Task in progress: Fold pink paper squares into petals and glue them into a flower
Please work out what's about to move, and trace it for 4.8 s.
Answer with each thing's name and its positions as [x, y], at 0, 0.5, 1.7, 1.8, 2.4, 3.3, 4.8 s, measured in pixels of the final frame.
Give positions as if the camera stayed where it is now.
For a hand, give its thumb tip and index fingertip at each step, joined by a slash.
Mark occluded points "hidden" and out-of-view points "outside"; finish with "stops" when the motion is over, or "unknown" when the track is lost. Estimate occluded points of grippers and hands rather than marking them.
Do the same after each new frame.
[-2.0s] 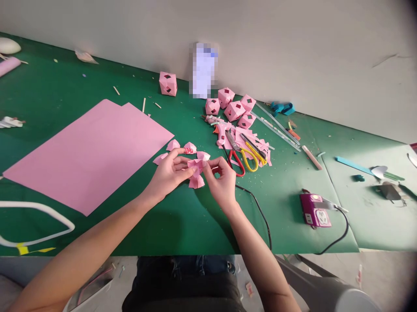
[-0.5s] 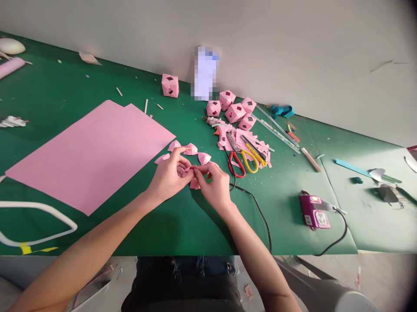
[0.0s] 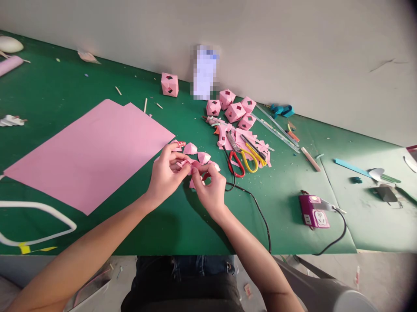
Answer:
pink paper petal: [191, 164] [192, 168] [189, 166] [190, 165] [193, 170] [193, 172] [181, 159]
pink hot glue gun: [221, 127] [221, 127] [221, 127] [221, 127] [221, 127] [221, 127] [218, 152]
left hand: [191, 164]/[183, 149] [193, 165]/[187, 151] [192, 164]/[186, 148] [191, 163]/[185, 148] [194, 170]/[189, 152] [196, 170]/[193, 155] [180, 163]/[177, 148]
right hand: [194, 168]/[195, 175] [198, 166]/[196, 169] [195, 169]/[196, 177] [195, 169]/[196, 177] [196, 167]/[193, 167] [198, 167]/[196, 173] [215, 162]/[226, 167]

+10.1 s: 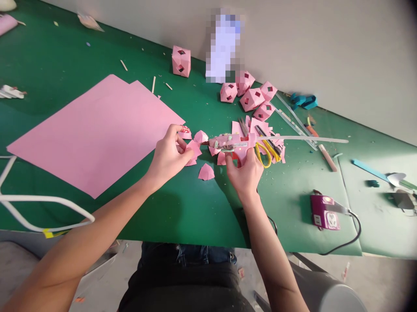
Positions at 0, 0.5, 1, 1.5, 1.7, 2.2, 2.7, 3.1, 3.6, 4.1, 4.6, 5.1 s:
pink paper petal: [194, 150] [193, 150] [193, 150] [194, 149] [194, 150] [195, 152] [195, 153] [195, 152] [199, 155] [205, 160] [205, 163] [204, 164]
pink hot glue gun: [235, 144] [235, 144] [235, 145] [237, 145] [234, 145] [234, 145] [233, 145] [237, 144] [242, 135] stops
left hand: [190, 154]/[187, 135] [190, 154]/[187, 135] [191, 154]/[187, 135] [191, 154]/[188, 135] [192, 154]/[188, 135] [195, 154]/[190, 137] [195, 155]/[190, 136] [194, 155]/[189, 136] [201, 157]/[198, 142] [207, 160]/[200, 140] [206, 161]/[203, 142] [207, 162]/[203, 144]
right hand: [230, 154]/[241, 160] [231, 153]/[241, 160] [230, 154]/[240, 160] [234, 155]/[242, 161] [232, 155]/[240, 161] [231, 156]/[242, 162] [232, 156]/[242, 162] [234, 155]/[245, 161] [237, 140]/[244, 144] [222, 148]/[219, 152] [205, 160]/[204, 161] [208, 160]/[209, 170]

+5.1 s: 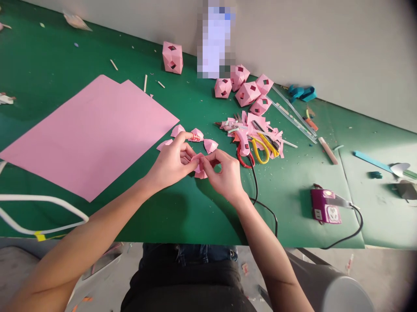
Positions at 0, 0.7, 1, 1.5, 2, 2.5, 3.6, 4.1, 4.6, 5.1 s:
pink paper petal: [199, 162] [195, 157] [200, 161] [199, 158] [199, 155] [198, 153] [185, 142] stops
pink hot glue gun: [240, 131] [240, 131] [240, 131] [240, 131] [240, 131] [240, 131] [230, 140] [229, 140] [235, 138] [227, 142]
left hand: [202, 160]/[197, 142] [198, 155]/[192, 139] [198, 160]/[195, 141] [200, 158]/[196, 140] [203, 154]/[197, 137] [202, 150]/[192, 138] [184, 141]/[175, 128] stops
right hand: [203, 158]/[205, 168] [202, 153]/[200, 161] [199, 164]/[201, 169] [198, 161]/[206, 175] [202, 157]/[204, 165] [205, 152]/[205, 166] [229, 150]/[241, 158] [229, 151]/[239, 159] [236, 151]/[242, 158] [227, 152]/[238, 159]

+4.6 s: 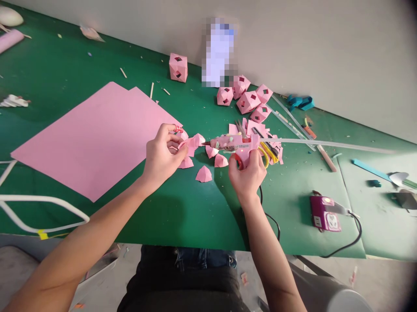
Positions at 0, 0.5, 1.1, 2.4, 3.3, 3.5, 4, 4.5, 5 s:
pink paper petal: [190, 146] [187, 147] [188, 148] [196, 153] [199, 158] [200, 159] [198, 157] [201, 161] [194, 152]
pink hot glue gun: [236, 144] [228, 147] [229, 147] [242, 137] stops
left hand: [188, 145]/[179, 134] [189, 145]/[180, 134] [189, 146]/[180, 133] [199, 151]/[188, 139] [203, 155]/[193, 143] [202, 156]/[195, 145] [202, 154]/[191, 143] [206, 160]/[198, 149] [194, 149]/[190, 139]
right hand: [236, 156]/[242, 164] [227, 157]/[238, 164] [229, 157]/[240, 164] [234, 143]/[239, 143] [201, 159]/[201, 162] [201, 159]/[203, 165] [206, 156]/[202, 165] [202, 159]/[206, 169] [215, 154]/[216, 166]

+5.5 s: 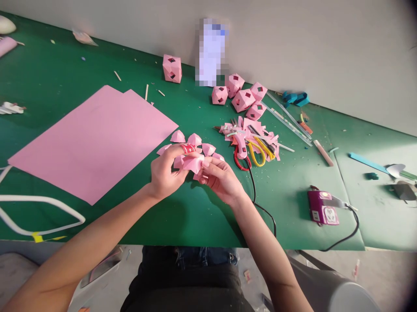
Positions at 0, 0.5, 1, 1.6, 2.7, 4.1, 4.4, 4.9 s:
pink paper petal: [193, 163] [203, 154] [199, 154] [199, 153] [203, 157] [205, 161] [206, 160] [201, 167]
left hand: [195, 160]/[191, 150] [201, 154]/[194, 139] [204, 159]/[194, 136] [201, 150]/[191, 134] [206, 161]/[195, 134] [191, 141]/[195, 135] [206, 161]/[198, 141] [204, 163]/[206, 150]
right hand: [201, 161]/[199, 166] [204, 157]/[204, 161] [209, 152]/[200, 153] [204, 156]/[203, 159] [208, 154]/[206, 157] [213, 156]/[212, 164] [212, 156]/[211, 160] [205, 169]/[205, 171]

